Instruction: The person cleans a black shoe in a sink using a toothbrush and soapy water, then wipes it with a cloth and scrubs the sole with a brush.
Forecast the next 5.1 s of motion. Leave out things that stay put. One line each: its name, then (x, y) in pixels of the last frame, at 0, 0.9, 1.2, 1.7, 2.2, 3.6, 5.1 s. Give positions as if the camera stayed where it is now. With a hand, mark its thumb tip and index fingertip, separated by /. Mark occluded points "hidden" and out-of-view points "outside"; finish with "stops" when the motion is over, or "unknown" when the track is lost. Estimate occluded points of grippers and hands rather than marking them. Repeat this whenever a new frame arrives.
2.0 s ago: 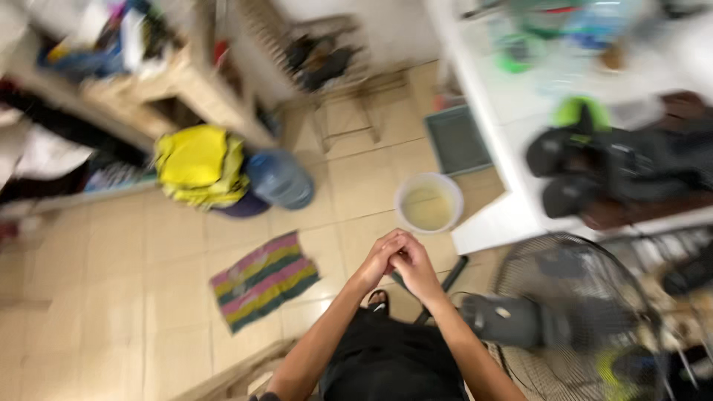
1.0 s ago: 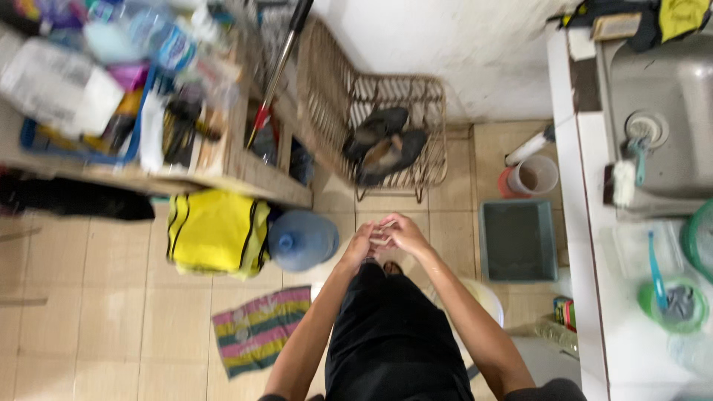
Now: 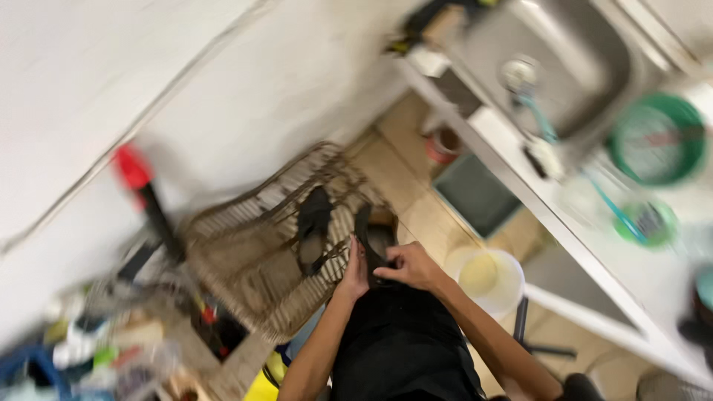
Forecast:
black leather shoe: (375, 239) (625, 139) (685, 162) (649, 130) (587, 101) (516, 43) (539, 74)
left hand: (356, 231)/(379, 240) (625, 139)/(630, 127) (690, 151)/(692, 130) (652, 114)/(659, 109) (585, 73)/(600, 60) outside (516, 39)/(545, 0)
right hand: (375, 276)/(393, 269) outside/(710, 199) outside outside (554, 121)/(580, 99) (524, 119)/(531, 103) (483, 77)/(500, 82)

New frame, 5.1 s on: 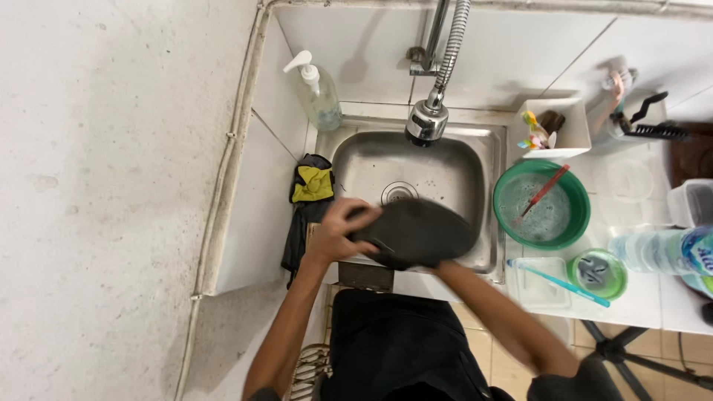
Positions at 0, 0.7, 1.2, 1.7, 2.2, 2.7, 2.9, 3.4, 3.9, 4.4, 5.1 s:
black leather shoe: (414, 233) (456, 244) (497, 241) (551, 210) (503, 206) (492, 186) (478, 187) (424, 195) (403, 203) (377, 200) (364, 207)
left hand: (376, 249)/(374, 206) (423, 251)/(431, 209) (461, 246)/(472, 202) (514, 218)/(518, 182) (478, 208)/(483, 207) (462, 194)/(467, 196) (449, 196)/(453, 187) (406, 208)/(401, 191) (373, 227)/(350, 183) (367, 221)/(341, 192) (365, 224)/(342, 193)
right hand: (379, 259)/(394, 253) (469, 302)/(478, 283) (484, 254)/(493, 228) (556, 247)/(572, 218) (608, 203)/(666, 204) (567, 228)/(584, 221) (561, 221)/(586, 184) (473, 213)/(453, 204) (456, 200)/(443, 200) (398, 230)/(394, 242) (323, 263)/(329, 265)

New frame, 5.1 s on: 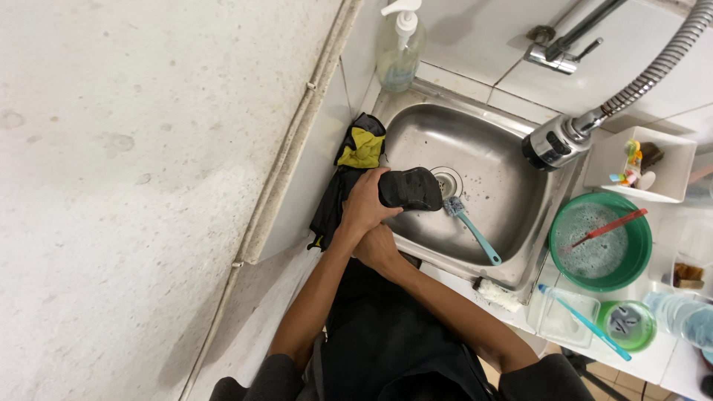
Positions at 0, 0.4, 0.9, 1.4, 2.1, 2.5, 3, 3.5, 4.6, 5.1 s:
black leather shoe: (409, 189) (422, 193) (441, 201) (504, 225) (534, 226) (533, 223) (518, 218) (433, 207) (415, 208) (414, 208)
wooden scrub brush with pale bristles: hidden (412, 256) (471, 218) (614, 272) (567, 224) (561, 213) (558, 213) (582, 213) (424, 198) (431, 193)
light blue long-handled dish brush: (474, 231) (474, 231) (469, 231) (601, 267) (604, 286) stops
left hand: (406, 208)/(389, 167) (416, 216)/(406, 176) (432, 225)/(439, 185) (489, 246)/(501, 211) (518, 248)/(540, 211) (520, 246)/(538, 206) (498, 240)/(519, 198) (420, 227)/(411, 187) (399, 233)/(399, 192) (407, 227)/(401, 188)
right hand: (347, 233)/(354, 237) (415, 276)/(415, 255) (464, 238)/(475, 223) (584, 275)/(607, 278) (548, 233)/(561, 216) (542, 217)/(566, 208) (534, 220)/(571, 206) (567, 215)/(588, 212) (417, 202)/(420, 197) (417, 185)/(417, 192)

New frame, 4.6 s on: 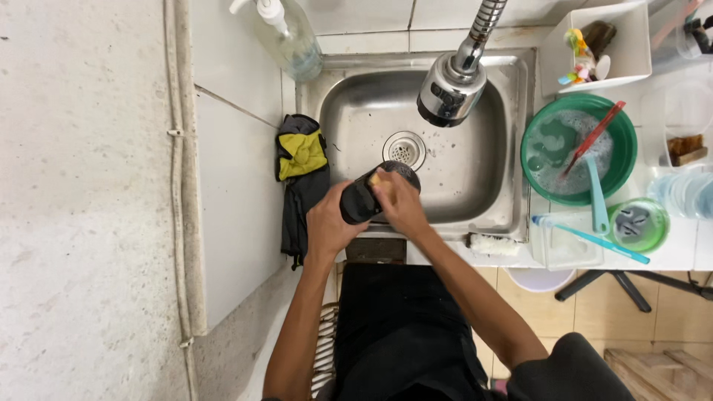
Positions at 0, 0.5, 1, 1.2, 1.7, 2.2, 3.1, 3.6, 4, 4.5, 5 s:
black leather shoe: (374, 193) (373, 193) (382, 184) (387, 182) (363, 189) (367, 187) (367, 185) (369, 190) (359, 189) (370, 189) (359, 196)
wooden scrub brush with pale bristles: (379, 179) (380, 174) (357, 199) (353, 189) (365, 174) (379, 183) (388, 183) (374, 192) (387, 175) (399, 153) (373, 164)
left hand: (369, 223)/(352, 183) (373, 215)/(353, 178) (365, 208)/(355, 169) (370, 210)/(355, 174) (376, 211)/(358, 170) (374, 210)/(355, 168) (368, 217)/(356, 173) (361, 215)/(342, 177) (361, 213)/(339, 175) (367, 217)/(346, 177) (367, 215)/(343, 177)
right hand: (375, 185)/(379, 177) (363, 171)/(370, 175) (355, 191)/(363, 182) (349, 196)/(356, 180) (359, 193)/(365, 178) (363, 196)/(369, 181) (379, 186)/(384, 176) (373, 185)/(372, 185) (377, 176)/(383, 174) (393, 148)/(396, 150) (377, 163)/(375, 167)

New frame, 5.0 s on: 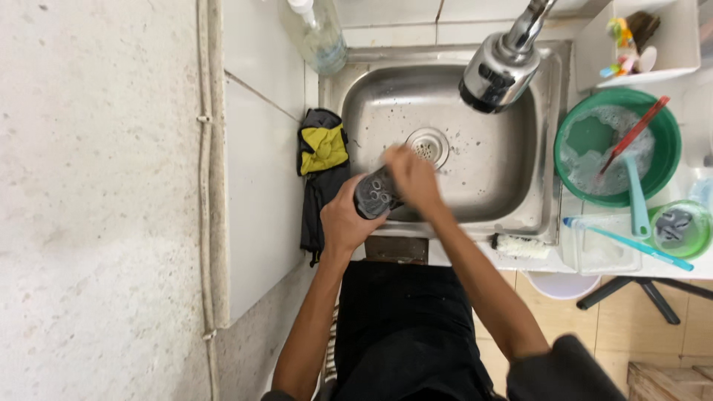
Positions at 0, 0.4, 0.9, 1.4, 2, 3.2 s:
black leather shoe: (381, 192) (380, 191) (389, 190) (389, 187) (411, 167) (398, 184)
wooden scrub brush with pale bristles: (396, 159) (393, 167) (399, 182) (426, 158) (460, 123) (414, 139)
left hand: (389, 211)/(366, 171) (391, 214)/(368, 174) (387, 214)/(363, 176) (388, 213)/(367, 175) (401, 224)/(403, 199) (412, 219)/(397, 151)
right hand: (400, 158)/(397, 162) (396, 160)/(392, 162) (391, 181)/(392, 173) (403, 164)/(416, 163) (422, 118)/(447, 109) (392, 152)/(406, 145)

